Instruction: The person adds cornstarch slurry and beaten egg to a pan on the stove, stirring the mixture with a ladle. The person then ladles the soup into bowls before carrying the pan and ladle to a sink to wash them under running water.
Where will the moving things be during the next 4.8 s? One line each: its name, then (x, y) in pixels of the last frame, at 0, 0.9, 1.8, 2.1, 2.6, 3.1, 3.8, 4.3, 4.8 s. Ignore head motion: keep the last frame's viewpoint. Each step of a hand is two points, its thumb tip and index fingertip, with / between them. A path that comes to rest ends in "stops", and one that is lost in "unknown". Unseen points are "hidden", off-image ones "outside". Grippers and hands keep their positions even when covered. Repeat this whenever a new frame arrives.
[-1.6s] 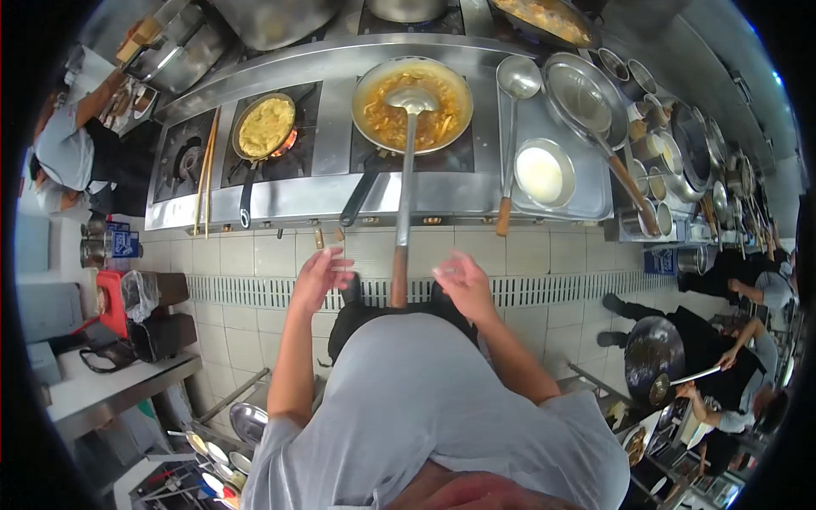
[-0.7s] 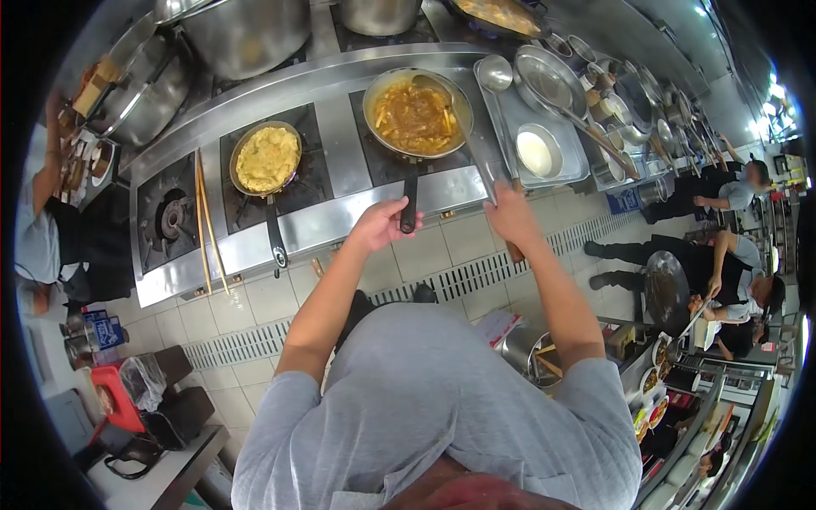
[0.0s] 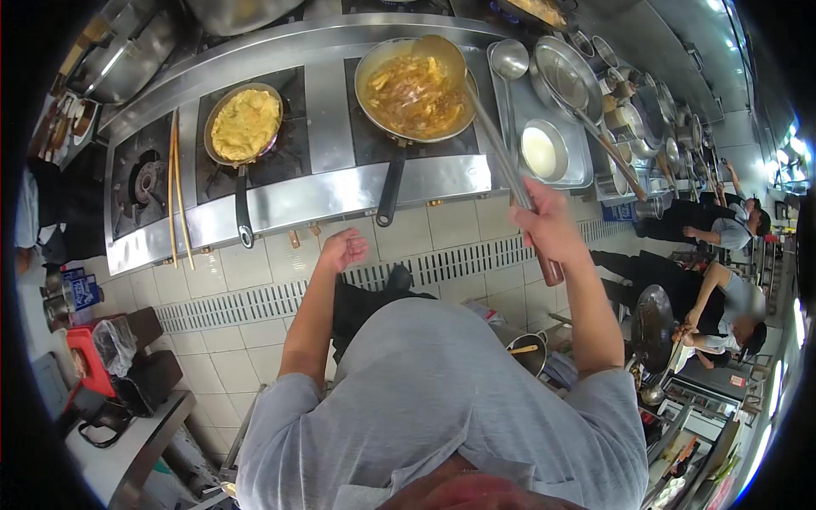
metal pan with black handle: (416, 92) (416, 92) (416, 92) (422, 94) (428, 118) (493, 265) (521, 450) (536, 469) (545, 471)
long steel ladle with wooden handle: (496, 145) (512, 170) (510, 175) (513, 159) (524, 218) (489, 400) outside outside outside
left hand: (352, 227)/(359, 232) (370, 210)/(376, 209) (375, 213)/(393, 216) (402, 177)/(408, 183) (372, 217)/(366, 219) (370, 331)/(369, 325) (452, 458)/(449, 453) (492, 470)/(490, 466) (516, 468)/(515, 464)
right hand: (515, 211)/(513, 181) (529, 208)/(520, 173) (546, 193)/(527, 186) (533, 222)/(536, 178) (522, 305)/(546, 260) (471, 464)/(497, 435) outside outside outside

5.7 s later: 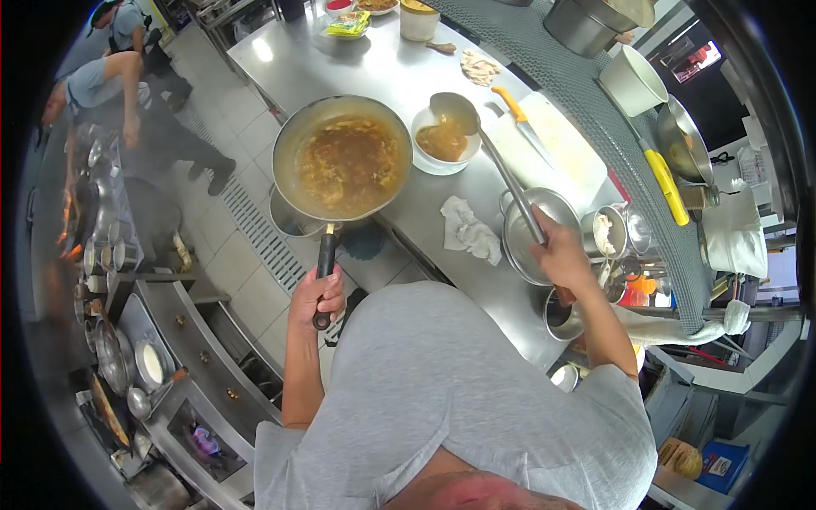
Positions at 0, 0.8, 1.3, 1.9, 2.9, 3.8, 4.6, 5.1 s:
metal pan with black handle: (342, 159) (309, 172) (309, 168) (334, 150) (343, 151) (301, 172) (313, 163) (322, 161)
long steel ladle with wooden handle: (510, 185) (431, 174) (415, 244) (467, 195) (510, 189) (426, 238) (441, 216) (518, 183)
left hand: (334, 275)/(333, 277) (336, 272)/(333, 273) (343, 264)/(340, 262) (341, 258)/(339, 259) (333, 266)/(331, 267) (341, 266)/(338, 267) (337, 266)/(334, 265) (330, 268)/(328, 267)
right hand: (537, 244)/(537, 203) (496, 250)/(470, 203) (475, 300)/(457, 254) (534, 245)/(506, 207) (536, 251)/(537, 210) (476, 305)/(461, 255) (514, 268)/(486, 232) (567, 233)/(550, 203)

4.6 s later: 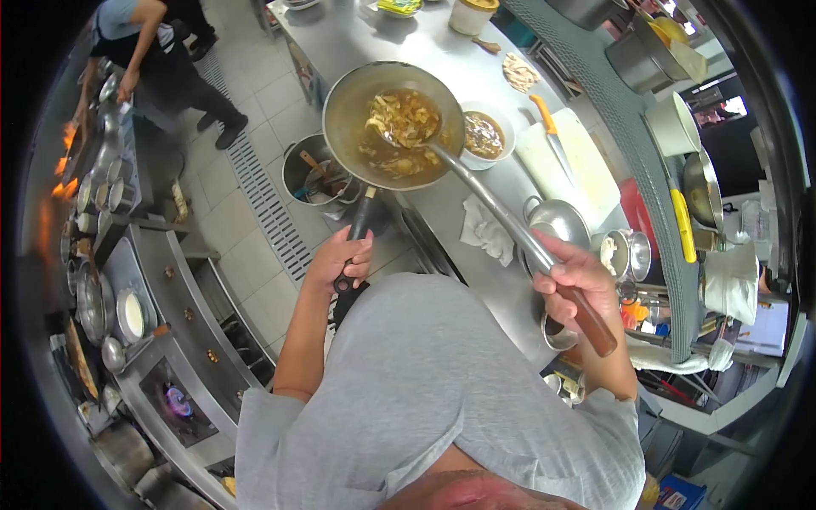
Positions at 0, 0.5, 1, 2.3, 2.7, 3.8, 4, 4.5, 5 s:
long steel ladle with wooden handle: (497, 210) (564, 194) (550, 196) (463, 233) (524, 207) (556, 199) (542, 184) (450, 231) (505, 201)
right hand: (560, 272)/(534, 234) (600, 249)/(587, 219) (561, 266)/(570, 225) (527, 289)/(504, 252) (582, 269)/(558, 231) (567, 270)/(572, 233) (567, 272)/(569, 227) (495, 292)/(481, 254) (563, 271)/(541, 230)

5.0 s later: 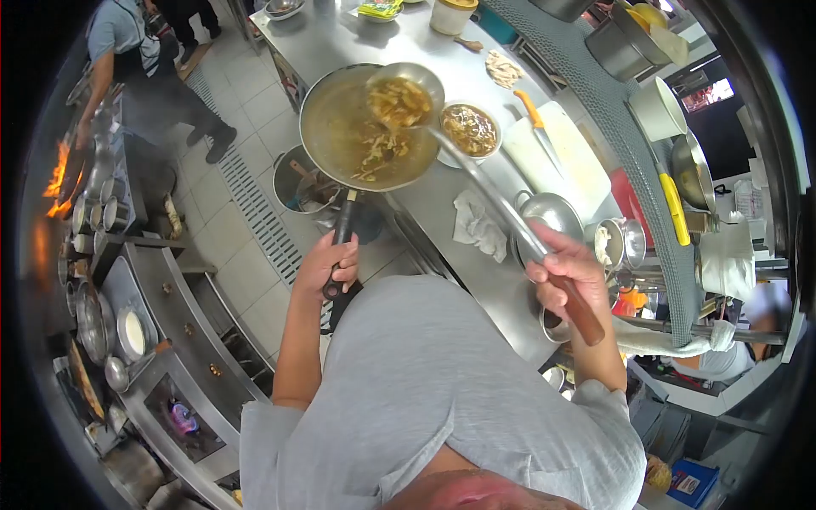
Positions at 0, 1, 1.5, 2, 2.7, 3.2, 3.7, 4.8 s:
metal pan with black handle: (369, 130) (363, 125) (366, 124) (357, 126) (347, 131) (305, 147) (189, 388) outside
long steel ladle with wooden handle: (491, 196) (542, 186) (449, 219) (483, 212) (531, 199) (435, 178) (264, 340) outside
left hand: (354, 243)/(351, 242) (347, 237)/(345, 237) (365, 236)/(359, 236) (344, 236)/(342, 236) (334, 244)/(332, 244) (324, 270)/(323, 266) (313, 431)/(312, 423) outside
right hand: (554, 261)/(530, 222) (555, 255)/(560, 220) (487, 279)/(481, 236) (543, 275)/(520, 236) (538, 257)/(546, 223) (507, 271)/(490, 223) (377, 358)/(326, 321) outside

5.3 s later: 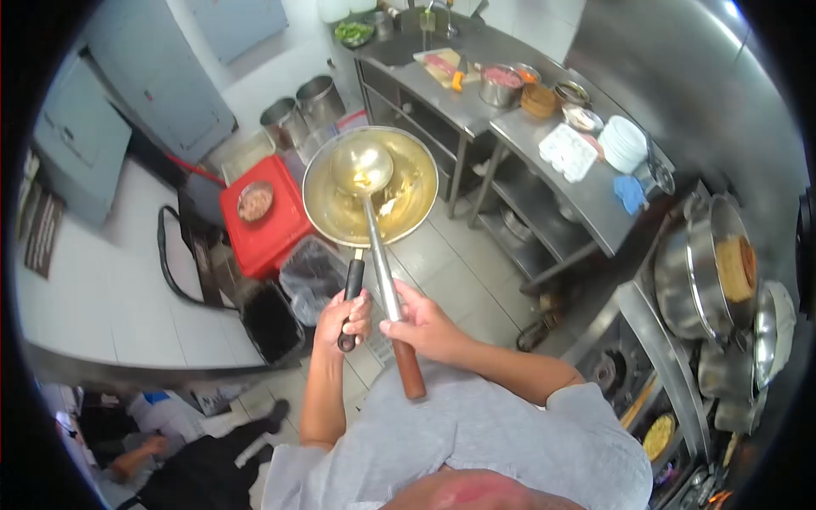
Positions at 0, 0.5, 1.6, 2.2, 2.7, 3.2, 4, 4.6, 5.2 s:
metal pan with black handle: (370, 187) (343, 61) (403, 33) (408, 49) (408, 46) (404, 26) stops
long steel ladle with wooden handle: (380, 261) (346, 102) (396, 49) (412, 71) (402, 51) (397, 46) (398, 36) (411, 36) (411, 35)
left hand: (361, 296)/(362, 297) (332, 115)/(332, 118) (382, 50)/(380, 51) (382, 68)/(378, 69) (389, 60)/(388, 63) (426, 35)/(427, 39) (425, 31)/(425, 35) (431, 39)/(430, 46) (429, 36)/(430, 40)
right hand: (387, 325)/(392, 277) (388, 85)/(385, 96) (454, 36)/(458, 37) (421, 29)/(418, 32) (406, 46)/(408, 50) (391, 49)/(392, 51) (391, 39)/(391, 41) (400, 44)/(409, 35) (405, 44)/(413, 35)

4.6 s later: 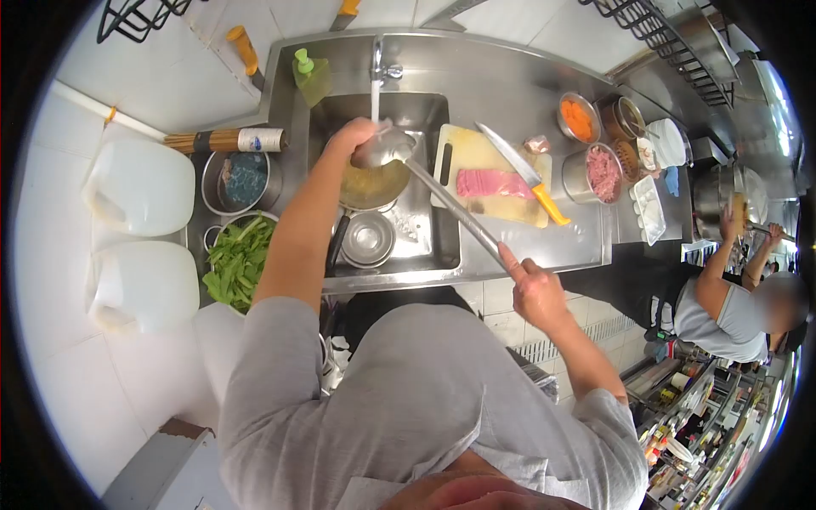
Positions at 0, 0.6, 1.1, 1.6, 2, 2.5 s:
long steel ladle with wooden handle: (453, 208) (449, 202) (467, 216) (460, 216) (464, 222) (468, 213)
left hand: (398, 125)/(394, 134) (397, 124)/(385, 121) (376, 123)/(373, 128) (388, 159)/(395, 163) (374, 140)/(375, 144) (379, 140)/(376, 144)
right hand: (523, 287)/(504, 244) (507, 265)/(483, 221) (499, 287)/(488, 240) (490, 287)/(483, 240) (495, 293)/(486, 246) (499, 291)/(491, 244)

